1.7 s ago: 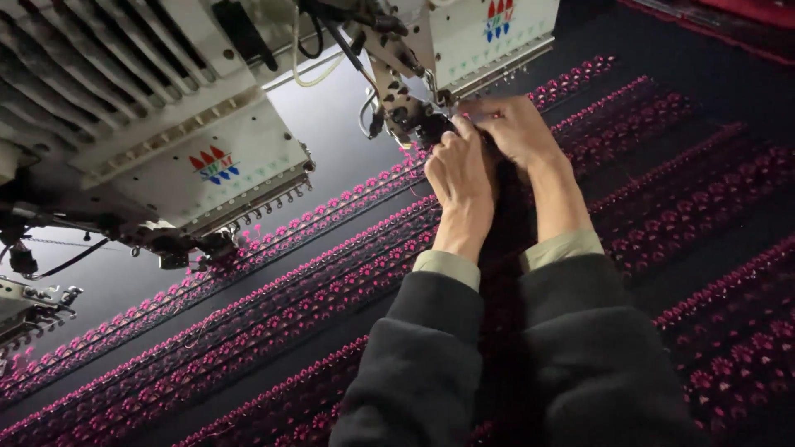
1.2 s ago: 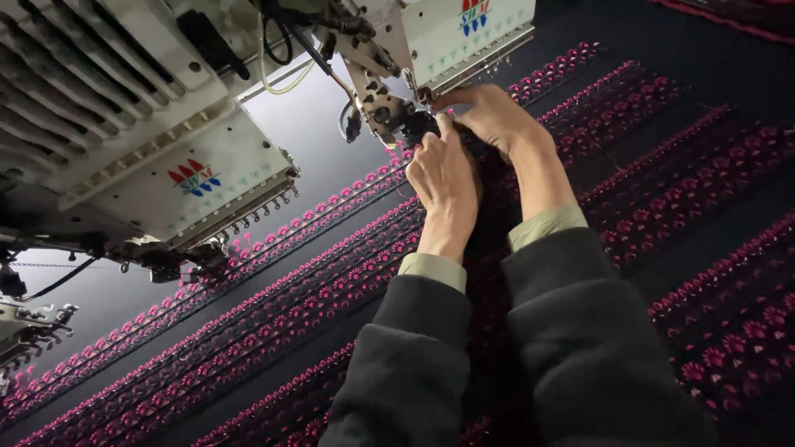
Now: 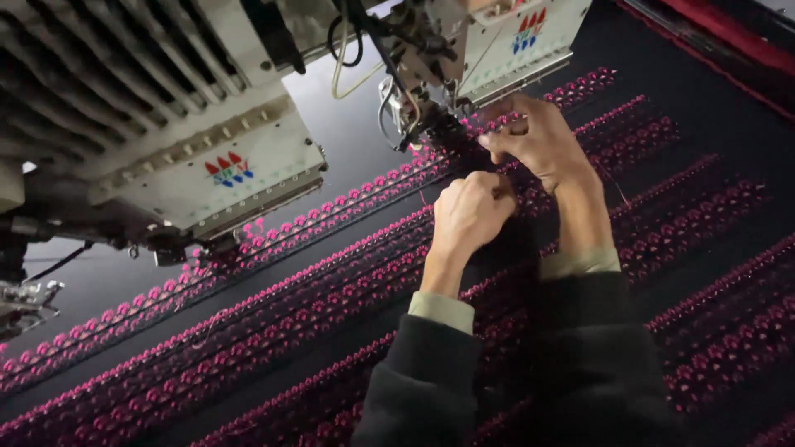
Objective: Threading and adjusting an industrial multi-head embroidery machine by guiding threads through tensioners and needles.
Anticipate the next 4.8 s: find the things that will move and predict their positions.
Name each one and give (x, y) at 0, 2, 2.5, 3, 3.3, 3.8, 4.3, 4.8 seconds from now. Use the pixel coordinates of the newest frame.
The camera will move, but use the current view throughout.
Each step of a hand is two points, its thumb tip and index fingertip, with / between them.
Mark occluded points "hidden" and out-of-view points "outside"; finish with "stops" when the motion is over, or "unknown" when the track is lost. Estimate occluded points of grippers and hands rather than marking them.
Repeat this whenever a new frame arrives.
thin dark embroidery thread: (492, 161) hidden hidden hidden (462, 139) stops
right hand: (483, 140)/(479, 116) outside/(764, 336) unknown

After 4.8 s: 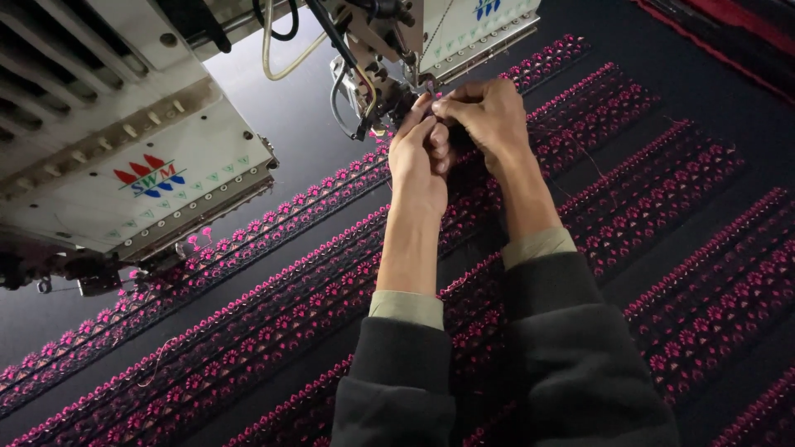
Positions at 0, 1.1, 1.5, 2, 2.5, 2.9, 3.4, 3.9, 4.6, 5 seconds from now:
thin dark embroidery thread: (434, 106) (432, 107) (433, 106) (432, 103) (428, 96) (438, 93) (418, 156) (377, 166) (360, 152) (360, 144)
left hand: (431, 120)/(429, 95) (430, 121)/(428, 97) (431, 122)/(428, 97) (432, 121)/(428, 97) (422, 109)/(425, 100) (426, 105)/(429, 115) (403, 210)/(392, 206) (307, 211)/(305, 205) (255, 210)/(267, 199) (253, 206)/(257, 193)
right hand: (434, 106)/(437, 107) (433, 108)/(435, 108) (434, 110)/(435, 112) (430, 106)/(435, 102) (432, 96)/(438, 109) (443, 95)/(445, 111) (439, 119)/(445, 116) (431, 151)/(434, 143) (436, 103)/(433, 123) (432, 104)/(435, 110)

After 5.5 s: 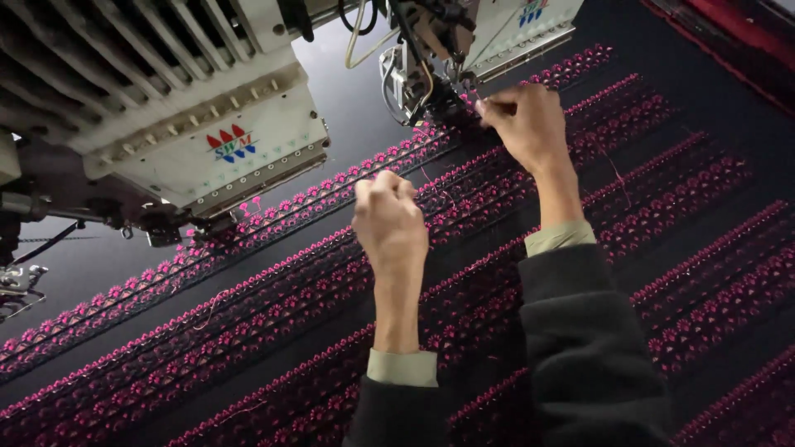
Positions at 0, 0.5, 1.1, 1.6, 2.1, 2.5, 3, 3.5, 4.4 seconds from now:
thin dark embroidery thread: (445, 134) (520, 106) (529, 72) (612, 132) (578, 123) (498, 150) (519, 257) hidden hidden
left hand: (401, 185)/(407, 194) (506, 163)/(522, 151) (519, 65)/(518, 61) (568, 127)/(566, 116) (536, 152)/(532, 134) (429, 142)/(431, 145) (518, 283)/(513, 282) unknown
right hand: (476, 104)/(478, 113) (544, 68)/(527, 60) (534, 88)/(531, 93) (700, 112)/(723, 95) (656, 115)/(664, 100) (599, 128)/(600, 108) (541, 260)/(531, 273) unknown

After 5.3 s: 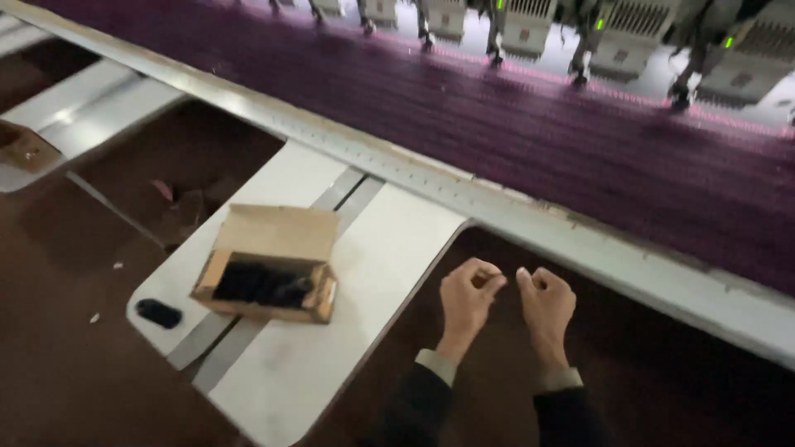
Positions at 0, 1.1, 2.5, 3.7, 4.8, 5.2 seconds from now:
left hand: (505, 275)/(495, 275) (235, 382)/(235, 377) (293, 406)/(283, 370) (297, 403)/(295, 371) (246, 293)/(248, 267) (255, 262)/(255, 233)
right hand: (524, 273)/(531, 296) (281, 431)/(297, 398) (307, 425)/(313, 382) (283, 437)/(289, 426) (251, 322)/(260, 279) (249, 265)/(253, 233)

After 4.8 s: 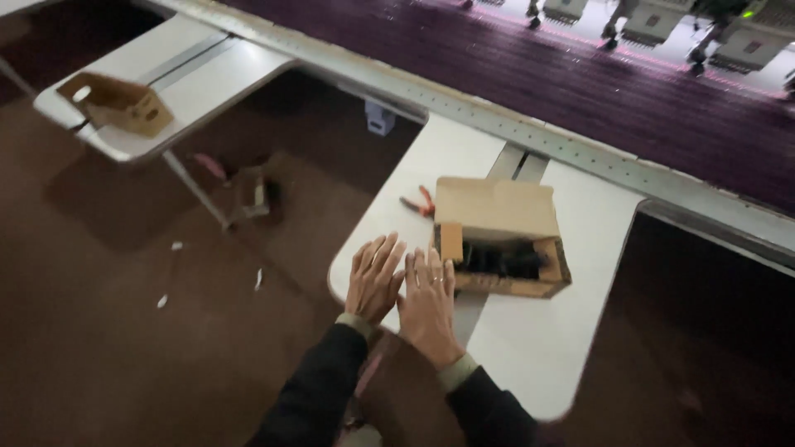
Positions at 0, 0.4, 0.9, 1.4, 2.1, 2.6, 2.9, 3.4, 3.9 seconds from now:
left hand: (406, 269)/(405, 244) (398, 238)/(400, 209) (394, 224)/(394, 190) (384, 219)/(390, 179) (456, 247)/(465, 203) (482, 255)/(490, 210) (494, 256)/(507, 211) (515, 253)/(524, 208) (534, 236)/(552, 195)
right hand: (396, 300)/(408, 256) (397, 241)/(404, 209) (391, 229)/(398, 197) (383, 220)/(393, 183) (445, 249)/(465, 205) (471, 253)/(488, 214) (491, 261)/(506, 216) (514, 258)/(529, 214) (558, 249)/(560, 203)

